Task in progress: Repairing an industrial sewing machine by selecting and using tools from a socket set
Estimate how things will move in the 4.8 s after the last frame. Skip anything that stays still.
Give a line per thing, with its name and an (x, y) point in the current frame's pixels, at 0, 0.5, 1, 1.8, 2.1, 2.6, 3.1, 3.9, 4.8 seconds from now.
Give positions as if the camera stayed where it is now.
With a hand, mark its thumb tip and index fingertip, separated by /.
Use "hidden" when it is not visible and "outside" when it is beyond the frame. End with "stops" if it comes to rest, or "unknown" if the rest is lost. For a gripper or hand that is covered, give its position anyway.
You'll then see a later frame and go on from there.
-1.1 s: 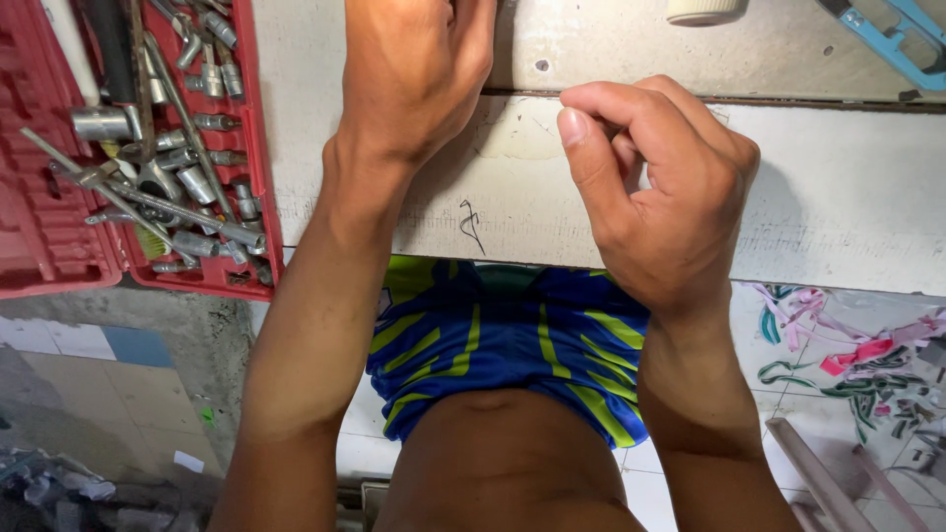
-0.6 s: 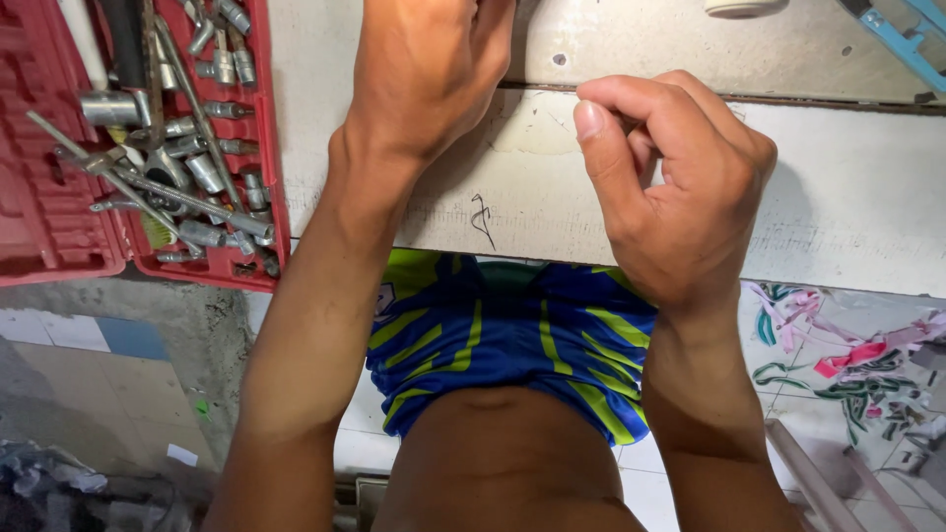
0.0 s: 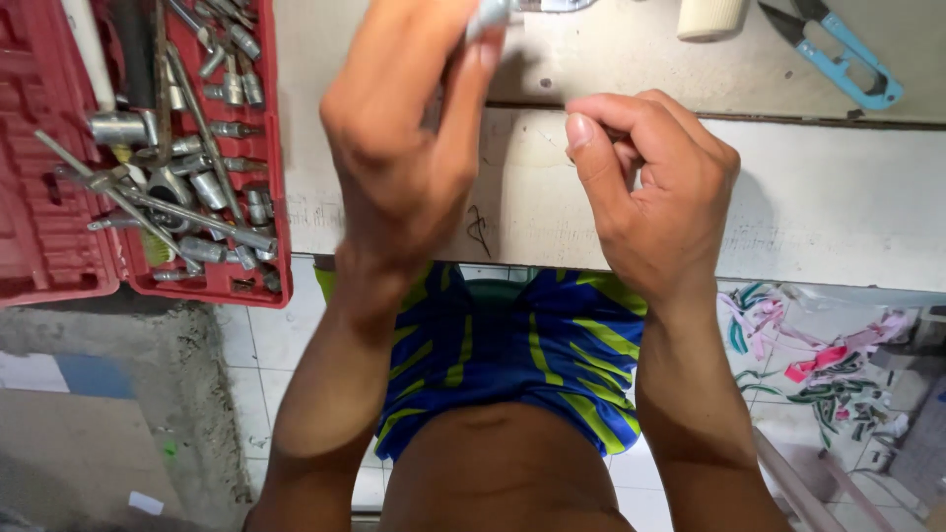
slim metal socket driver: (489, 19) (455, 3) (445, 44) (431, 105) (431, 121) (422, 147) (407, 154) hidden hidden
left hand: (479, 34)/(493, 25) (471, 0)/outside unknown
right hand: (583, 116)/(569, 121) (573, 113)/(560, 132) (588, 116)/(571, 131) (575, 113)/(566, 121) (566, 123)/(556, 126) (543, 125)/(535, 129) (526, 127)/(517, 127) (224, 172)/(223, 142) (184, 60)/(187, 58)

